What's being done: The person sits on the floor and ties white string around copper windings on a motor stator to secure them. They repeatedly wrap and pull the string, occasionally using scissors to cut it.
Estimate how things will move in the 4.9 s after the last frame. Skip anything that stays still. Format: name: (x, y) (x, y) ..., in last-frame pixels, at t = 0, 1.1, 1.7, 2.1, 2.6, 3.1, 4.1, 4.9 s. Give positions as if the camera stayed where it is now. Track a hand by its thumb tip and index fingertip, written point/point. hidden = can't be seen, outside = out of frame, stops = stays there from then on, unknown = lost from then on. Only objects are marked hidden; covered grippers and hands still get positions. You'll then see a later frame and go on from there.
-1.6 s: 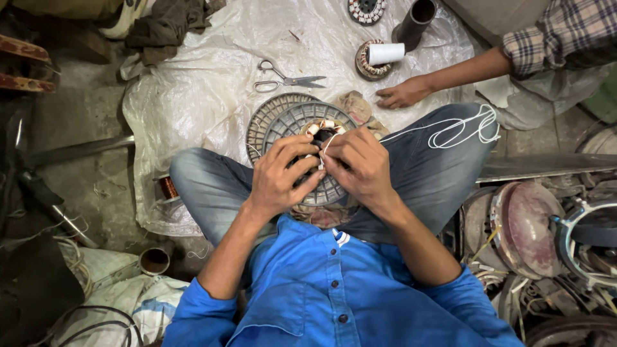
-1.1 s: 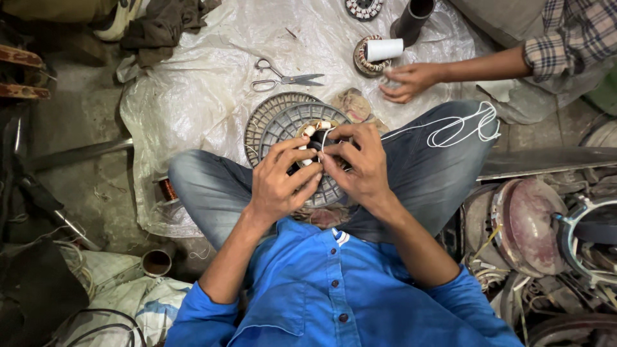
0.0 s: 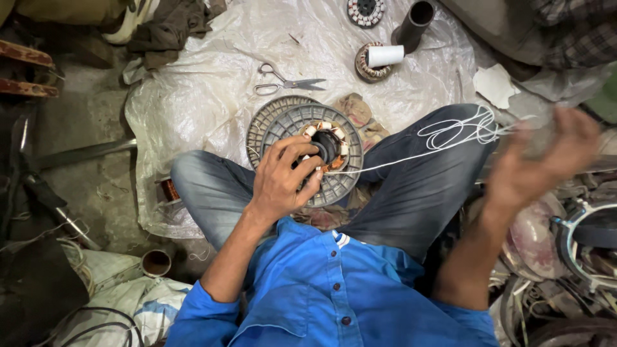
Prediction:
white string: (429, 151) (419, 163) (414, 163) (414, 161) (407, 162) (411, 162) (330, 185) (310, 144)
left hand: (318, 172)/(319, 160) (318, 177)/(318, 163) (315, 178)/(318, 164) (313, 177)/(318, 168) (318, 194)/(321, 185) (340, 232)/(336, 196) (268, 202)/(267, 207) (164, 173)/(177, 179)
right hand: (519, 119)/(546, 116) (320, 216)/(322, 211) (310, 214)/(306, 214) (311, 215)/(308, 210) (310, 228)/(310, 219) (361, 224)/(364, 215) (353, 184)/(357, 176) (411, 117)/(416, 113)

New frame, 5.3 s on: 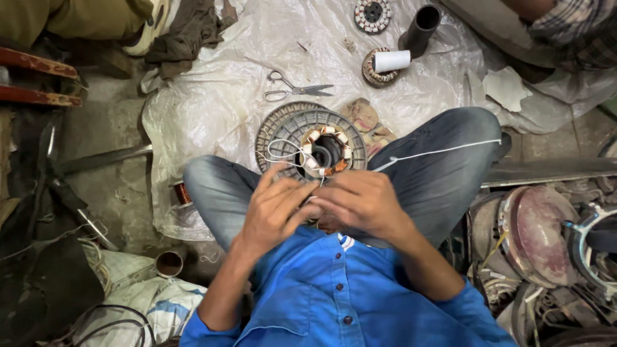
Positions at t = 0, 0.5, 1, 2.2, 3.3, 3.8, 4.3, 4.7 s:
white string: (381, 168) (289, 156) (315, 178) (329, 198) (317, 193) (325, 182) stops
left hand: (317, 210)/(314, 184) (210, 185)/(183, 175) (320, 193)/(317, 185) (319, 210)/(320, 199) (318, 182)/(313, 180) (332, 190)/(321, 176) (325, 187)/(322, 177) (329, 197)/(329, 191)
right hand: (320, 202)/(324, 195) (386, 156)/(390, 149) (344, 185)/(345, 176) (357, 167)/(353, 153) (352, 174)/(352, 173) (363, 150)/(363, 149) (352, 153)/(352, 150) (352, 167)/(354, 152)

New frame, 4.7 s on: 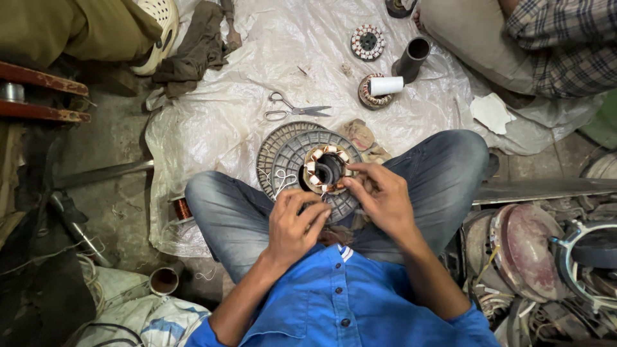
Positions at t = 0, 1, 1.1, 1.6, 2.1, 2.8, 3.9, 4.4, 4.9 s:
white string: (321, 195) (322, 197) (338, 193) (339, 191) (372, 172) (401, 167) (387, 170) (366, 184) (371, 183)
left hand: (325, 211)/(326, 206) (323, 246)/(337, 244) (310, 222)/(329, 225) (313, 219)/(330, 221) (316, 223)/(329, 223) (315, 229)/(325, 227) (318, 234)/(328, 231) (316, 237)/(327, 231) (309, 210)/(320, 204)
right hand: (347, 182)/(349, 169) (360, 223)/(356, 223) (419, 182)/(413, 192) (350, 203)/(353, 182) (439, 148)/(444, 154) (501, 130)/(508, 139) (443, 153)/(442, 152) (379, 185)/(385, 179) (377, 192)/(383, 186)

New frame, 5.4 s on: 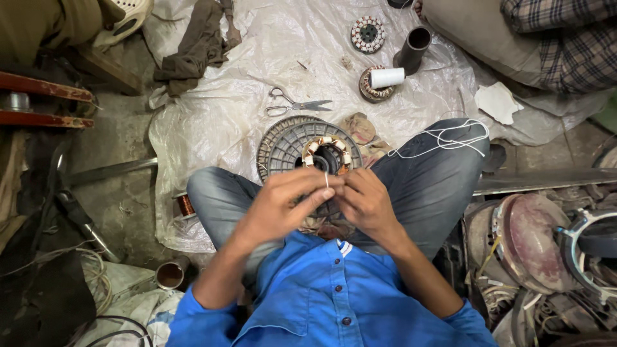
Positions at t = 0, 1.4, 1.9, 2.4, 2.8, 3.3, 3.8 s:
white string: (424, 149) (397, 153) (397, 153) (395, 154) (392, 153) (394, 153) (413, 156)
left hand: (331, 192)/(339, 180) (320, 188)/(324, 176) (320, 186)/(324, 176) (322, 186)/(320, 178) (325, 187)/(322, 173) (319, 189)/(321, 172) (318, 187)/(321, 173)
right hand: (336, 195)/(335, 186) (332, 203)/(334, 198) (330, 200)/(331, 194) (328, 174)/(333, 168) (329, 166)/(332, 158) (341, 189)/(349, 176) (487, 129)/(513, 112)

